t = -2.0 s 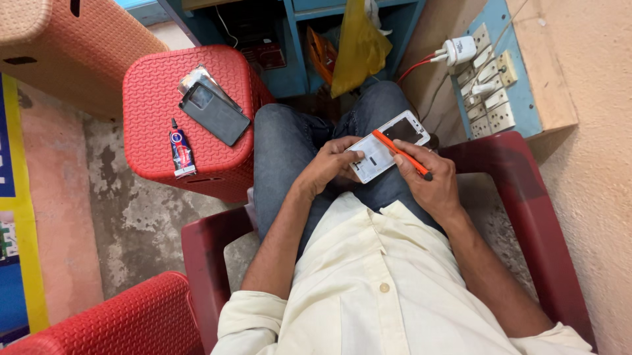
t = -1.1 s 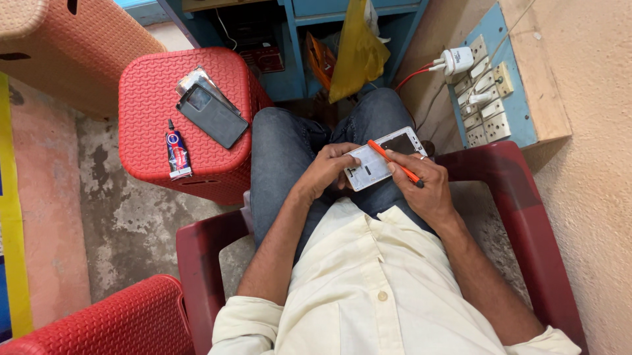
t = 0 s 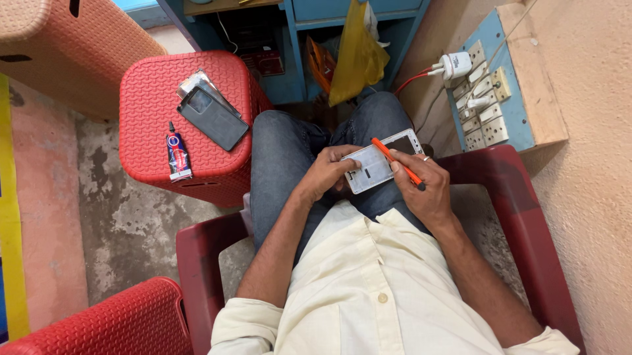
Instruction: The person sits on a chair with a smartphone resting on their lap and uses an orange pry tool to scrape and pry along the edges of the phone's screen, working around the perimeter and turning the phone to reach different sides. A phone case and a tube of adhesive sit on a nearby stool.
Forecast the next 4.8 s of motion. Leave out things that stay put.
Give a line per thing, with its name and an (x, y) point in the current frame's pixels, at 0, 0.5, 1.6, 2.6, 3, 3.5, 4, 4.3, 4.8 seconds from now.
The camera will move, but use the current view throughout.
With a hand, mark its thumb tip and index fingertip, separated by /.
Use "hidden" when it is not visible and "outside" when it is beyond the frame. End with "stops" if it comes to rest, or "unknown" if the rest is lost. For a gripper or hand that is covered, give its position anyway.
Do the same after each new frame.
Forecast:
right hand: (394, 164)/(393, 150) (393, 170)/(390, 158) (389, 172)/(386, 161) (393, 169)/(390, 158) (393, 169)/(391, 158) (400, 164)/(399, 154) stops

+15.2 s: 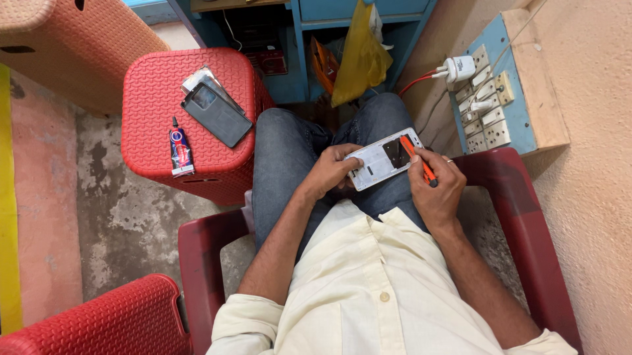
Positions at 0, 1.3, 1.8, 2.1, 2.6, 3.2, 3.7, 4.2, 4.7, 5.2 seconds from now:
right hand: (416, 157)/(417, 149) (410, 157)/(412, 148) (406, 160)/(408, 150) stops

